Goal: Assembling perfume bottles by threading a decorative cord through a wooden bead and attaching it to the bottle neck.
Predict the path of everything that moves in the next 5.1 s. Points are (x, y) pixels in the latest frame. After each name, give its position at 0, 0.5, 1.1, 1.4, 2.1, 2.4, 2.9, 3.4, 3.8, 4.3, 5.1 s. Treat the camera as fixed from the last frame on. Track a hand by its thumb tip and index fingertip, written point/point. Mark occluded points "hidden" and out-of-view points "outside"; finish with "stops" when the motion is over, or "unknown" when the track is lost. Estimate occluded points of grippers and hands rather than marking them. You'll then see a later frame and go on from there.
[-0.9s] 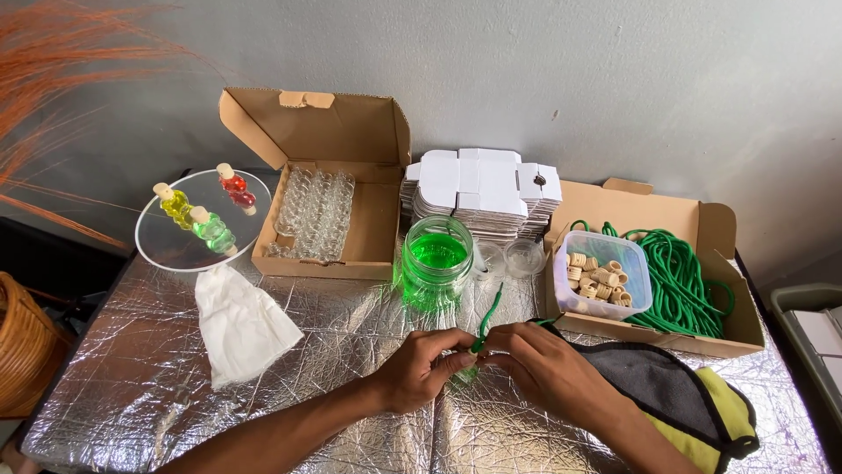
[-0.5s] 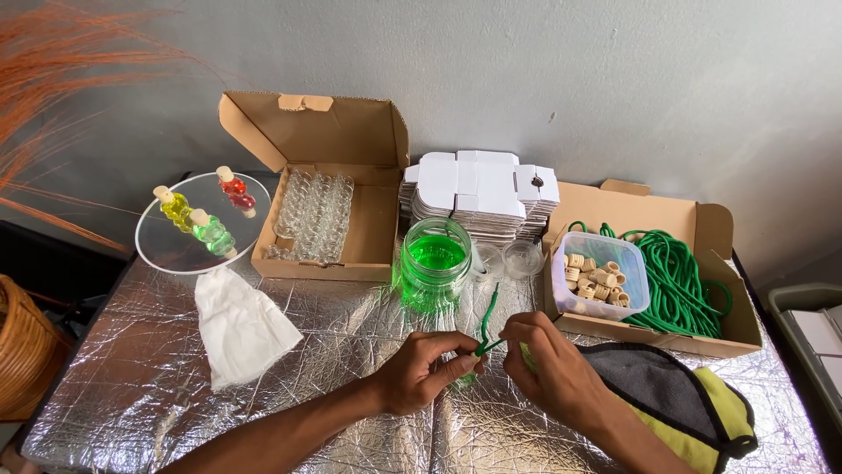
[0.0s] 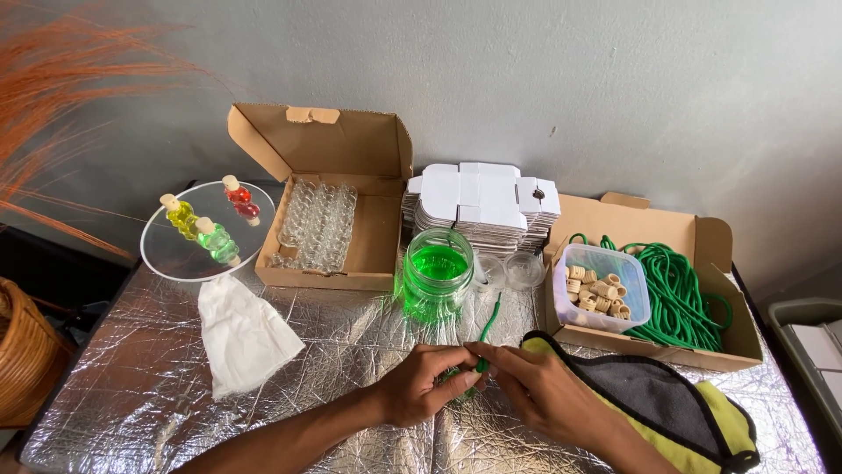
small green perfume bottle with wooden cap: (463, 386) (462, 385) (448, 383) (447, 380) (442, 375) (441, 375) (442, 366) (451, 353) stops
green decorative cord: (489, 329) (494, 343) (507, 345) (499, 343) (485, 371) (481, 369) (532, 333) (543, 325) (542, 324) (472, 346) (494, 354)
left hand: (476, 380)/(479, 385) (476, 377)/(481, 384) (472, 375)/(483, 385) (467, 372)/(480, 378) (469, 381)/(468, 386) (465, 385)/(460, 389) (466, 369)/(469, 376) (466, 357)/(475, 356) (471, 363)/(480, 360) (477, 381)/(482, 345) (475, 377)/(476, 328)
right hand: (495, 371)/(472, 345) (509, 353)/(489, 341) (527, 347)/(522, 342) (518, 348)/(517, 340) (475, 390)/(469, 354) (492, 373)/(493, 372) (595, 302)/(586, 311) (605, 308)/(602, 296) (605, 313)/(607, 301) (488, 387)/(479, 357) (471, 369)/(459, 343)

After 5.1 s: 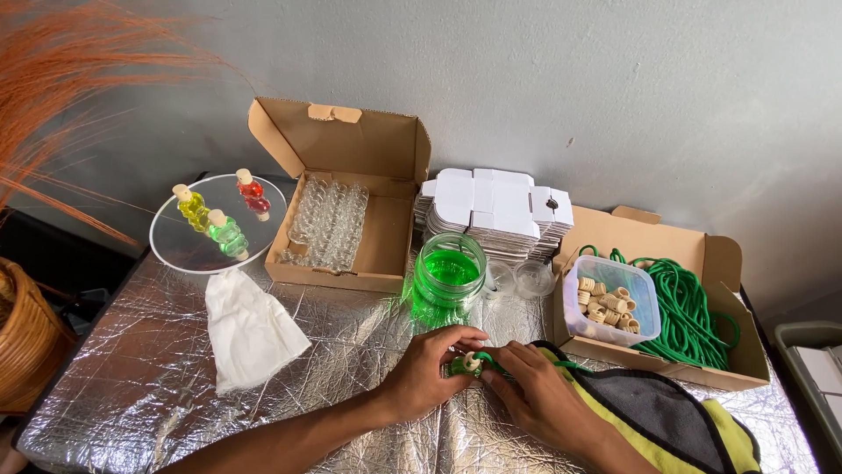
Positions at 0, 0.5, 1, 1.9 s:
small green perfume bottle with wooden cap: (463, 366) (468, 366) (499, 335) (500, 335)
green decorative cord: (507, 363) (513, 358) (525, 344) (540, 358)
left hand: (486, 386)/(488, 336) (475, 394)/(498, 336) (482, 374)/(488, 360) (455, 350)/(451, 359)
right hand: (482, 377)/(471, 351) (473, 379)/(493, 377) (506, 344)/(517, 342) (462, 434)/(489, 438)

